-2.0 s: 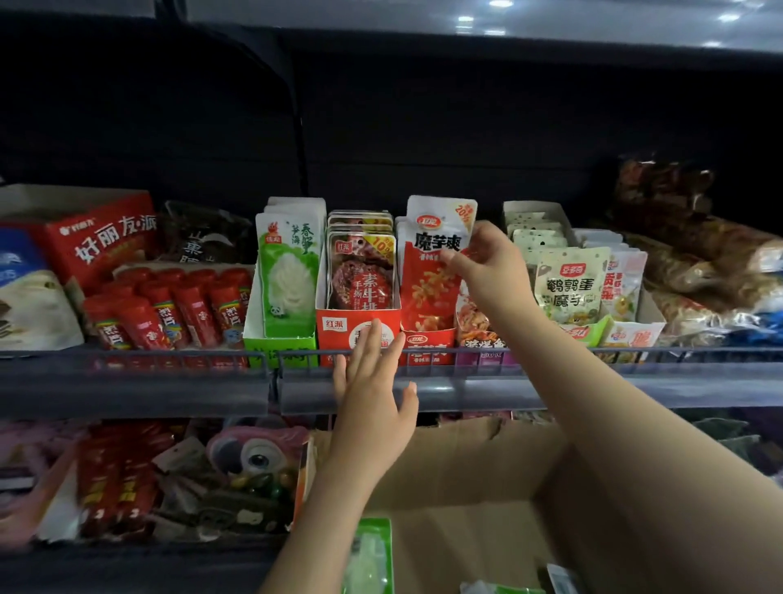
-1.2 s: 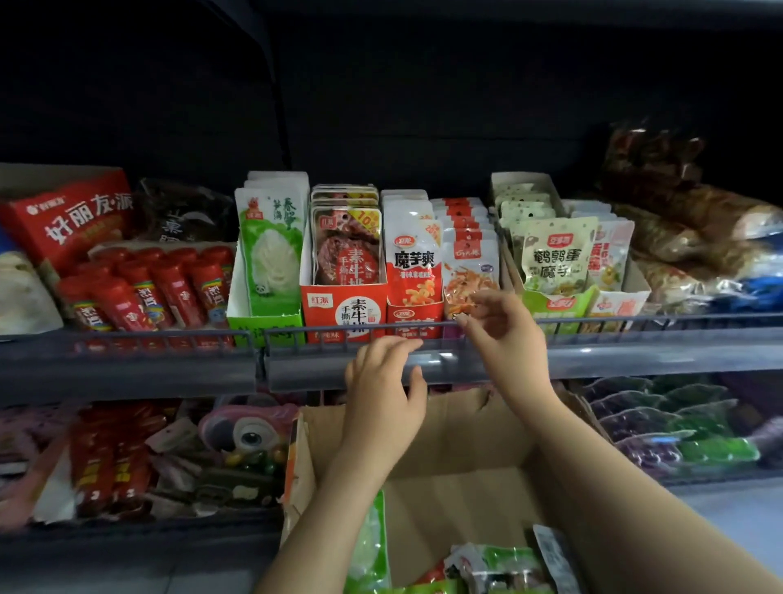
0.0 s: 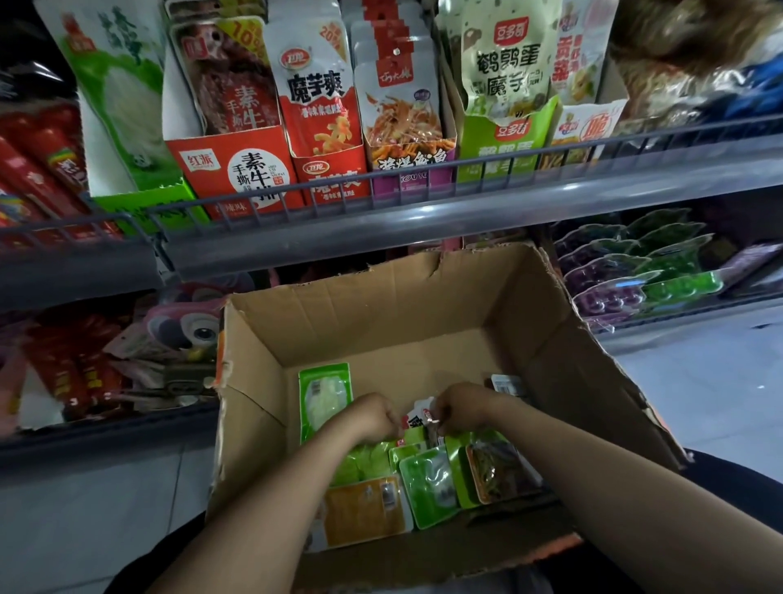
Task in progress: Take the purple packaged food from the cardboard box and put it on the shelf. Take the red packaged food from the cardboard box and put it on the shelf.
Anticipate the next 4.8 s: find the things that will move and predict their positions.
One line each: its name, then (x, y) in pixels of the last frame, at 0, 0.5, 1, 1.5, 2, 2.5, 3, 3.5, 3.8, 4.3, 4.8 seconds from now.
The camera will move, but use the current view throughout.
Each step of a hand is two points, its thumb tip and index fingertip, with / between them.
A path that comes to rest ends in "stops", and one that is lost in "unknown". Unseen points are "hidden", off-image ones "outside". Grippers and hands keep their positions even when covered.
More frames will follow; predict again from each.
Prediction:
pale green quail egg snack packet: (371, 459) (372, 428) (414, 335) (469, 262) (484, 240) (561, 119) outside outside outside (526, 71) (536, 61)
left hand: (405, 432)/(405, 430) (397, 389)/(393, 390) (423, 308)/(416, 278) (471, 308)/(469, 254) (405, 199)/(434, 192) (479, 65)/(493, 87) outside outside outside (479, 27)/(453, 31) outside
right hand: (437, 429)/(436, 419) (419, 393)/(418, 391) (434, 287)/(439, 299) (467, 252)/(459, 251) (467, 241)/(463, 185) (529, 156)/(565, 61) (543, 134)/(596, 32) (539, 144)/(579, 48) (530, 153)/(565, 62) (528, 157)/(556, 67) (522, 160)/(554, 71)

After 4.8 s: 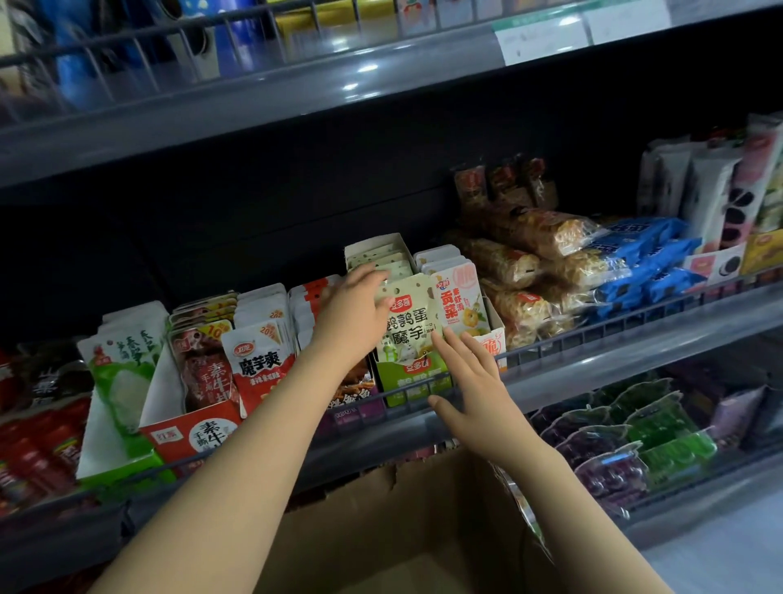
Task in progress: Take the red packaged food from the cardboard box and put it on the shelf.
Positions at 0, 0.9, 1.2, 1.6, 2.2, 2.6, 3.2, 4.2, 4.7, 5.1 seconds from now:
left hand: (389, 289)/(388, 259) (418, 332)/(397, 275) (417, 345)/(397, 276) (414, 353)/(399, 278) (411, 342)/(397, 240) (417, 329)/(387, 258) (407, 305)/(352, 243) outside outside (366, 592)/(368, 591)
right hand: (427, 391)/(431, 326) (433, 386)/(429, 329) (430, 386)/(418, 340) (433, 386)/(420, 343) (432, 387)/(420, 342) (433, 387)/(421, 341) (432, 395)/(424, 336) outside outside (390, 586)/(400, 593)

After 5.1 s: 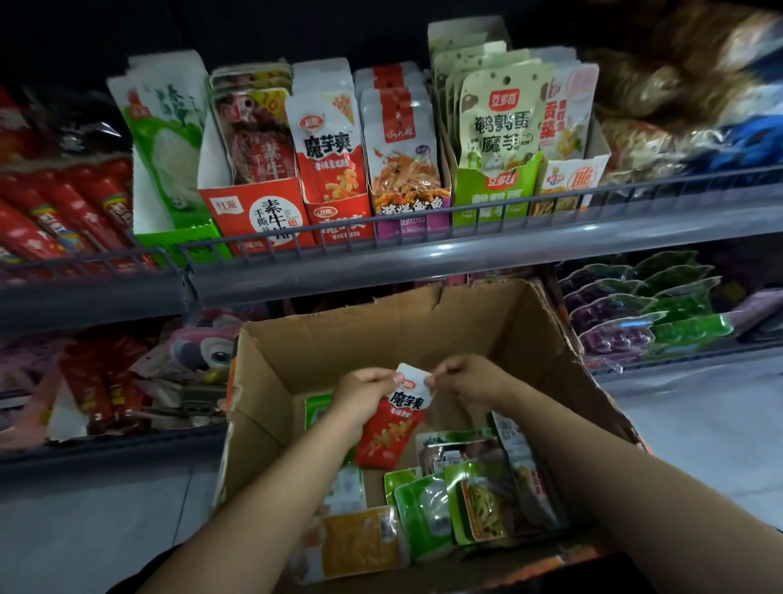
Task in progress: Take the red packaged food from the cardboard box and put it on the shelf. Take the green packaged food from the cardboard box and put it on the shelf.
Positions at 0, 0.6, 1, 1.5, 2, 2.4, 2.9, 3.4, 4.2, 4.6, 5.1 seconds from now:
red and white konjac snack packet: (396, 416) (360, 290) (318, 125) (314, 135) (325, 156) stops
dark red vegetarian steak packet: (455, 456) (455, 456) (455, 456) (455, 456) (455, 456) (455, 456) (455, 456) (442, 457) (414, 346) (427, 312) (419, 301)
left hand: (402, 379)/(402, 379) (327, 262)/(335, 257) (326, 244)/(309, 190) (334, 254)/(312, 198) (336, 255)/(313, 198) (359, 293)/(366, 278) (424, 424)/(429, 425) (424, 446)/(429, 451) (375, 340)/(379, 342) (371, 327)/(382, 318) (360, 304)/(354, 289)
right hand: (423, 377)/(430, 384) (381, 239)/(387, 256) (345, 65)/(350, 84) (327, 92)/(344, 114) (340, 125)/(355, 137) (394, 244)/(395, 235) (445, 418)/(435, 414) (456, 443)/(451, 444) (442, 334)/(451, 346) (467, 322)/(472, 266) (469, 272)/(470, 235)

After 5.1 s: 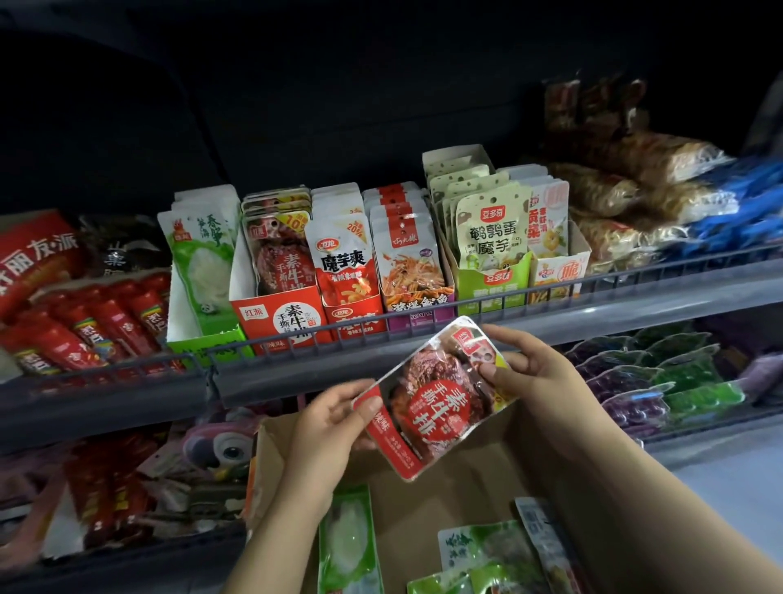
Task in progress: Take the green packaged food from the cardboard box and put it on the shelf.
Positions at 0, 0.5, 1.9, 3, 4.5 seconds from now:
dark red vegetarian steak packet: (436, 397) (383, 354) (272, 260) (280, 265) (280, 265)
green and white bamboo shoot packet: outside outside outside outside (423, 496)
left hand: (378, 401)/(371, 385) (326, 369)/(327, 367) (293, 353)/(243, 301) (400, 456)/(411, 451) (384, 452)/(384, 461)
right hand: (480, 366)/(476, 330) (418, 326)/(416, 325) (269, 225)/(270, 214) (414, 431)/(411, 414) (444, 452)/(454, 462)

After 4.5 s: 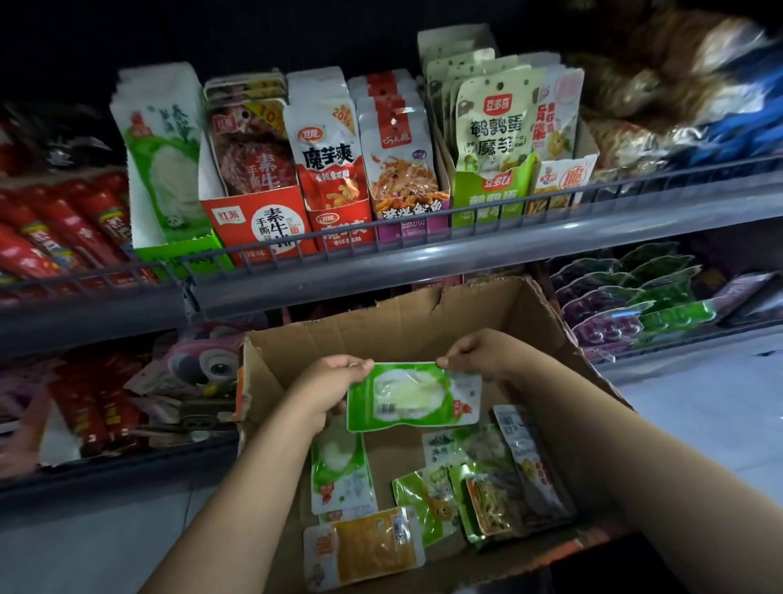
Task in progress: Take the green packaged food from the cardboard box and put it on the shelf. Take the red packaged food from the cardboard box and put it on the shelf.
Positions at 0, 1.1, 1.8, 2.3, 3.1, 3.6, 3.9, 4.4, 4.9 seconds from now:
green and white bamboo shoot packet: (412, 397) (401, 322) (377, 279) (288, 251) (131, 152) (145, 174) (161, 172) (171, 188) (171, 188)
left hand: (373, 362)/(373, 371) (375, 347)/(362, 320) (357, 314)/(348, 302) (284, 285)/(275, 270) (186, 257)/(139, 212) (200, 268)/(164, 223) (199, 269)/(166, 223) (205, 273)/(172, 228) (305, 306)/(311, 280)
right hand: (432, 362)/(442, 371) (466, 279)/(460, 245) (425, 265)/(412, 263) (343, 228)/(336, 229) (156, 109)/(162, 105) (148, 134)/(163, 133) (167, 141)/(184, 131) (196, 138)/(190, 114) (334, 273)/(328, 249)

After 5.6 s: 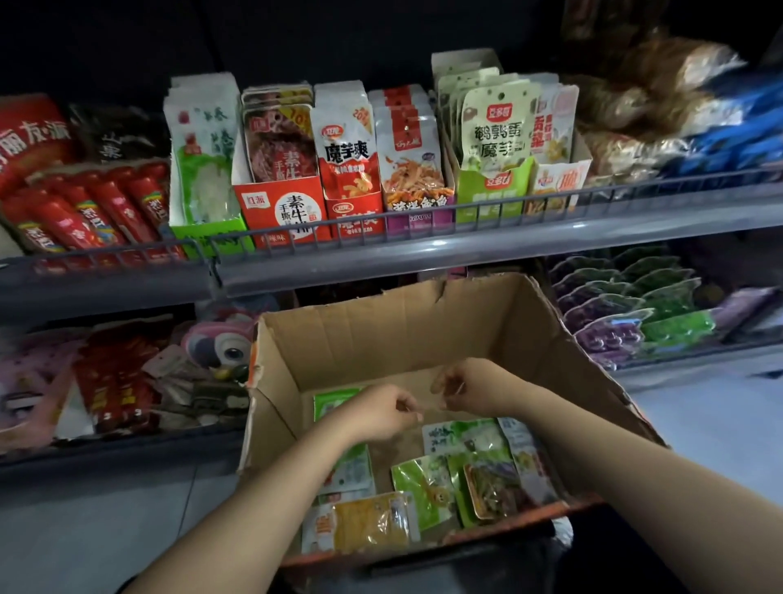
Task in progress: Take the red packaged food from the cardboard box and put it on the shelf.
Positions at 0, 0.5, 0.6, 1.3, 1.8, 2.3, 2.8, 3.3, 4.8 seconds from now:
pale green quail egg snack packet: (427, 490) (427, 490) (428, 491) (425, 390) (447, 308) (482, 253) (499, 172) (498, 76) (494, 154)
left hand: (424, 414)/(424, 410) (422, 460)/(416, 451) (421, 464)/(415, 458) (395, 371)/(396, 376) (406, 317)/(415, 319) (471, 210)/(470, 215) (483, 134)/(476, 143) (476, 54)/(476, 60) (441, 370)/(444, 367)
right hand: (443, 402)/(435, 392) (457, 447)/(446, 433) (455, 450)/(446, 434) (442, 363)/(453, 371) (470, 286)/(471, 276) (513, 219)/(516, 211) (531, 184)/(548, 142) (538, 82)/(551, 26) (486, 362)/(470, 350)

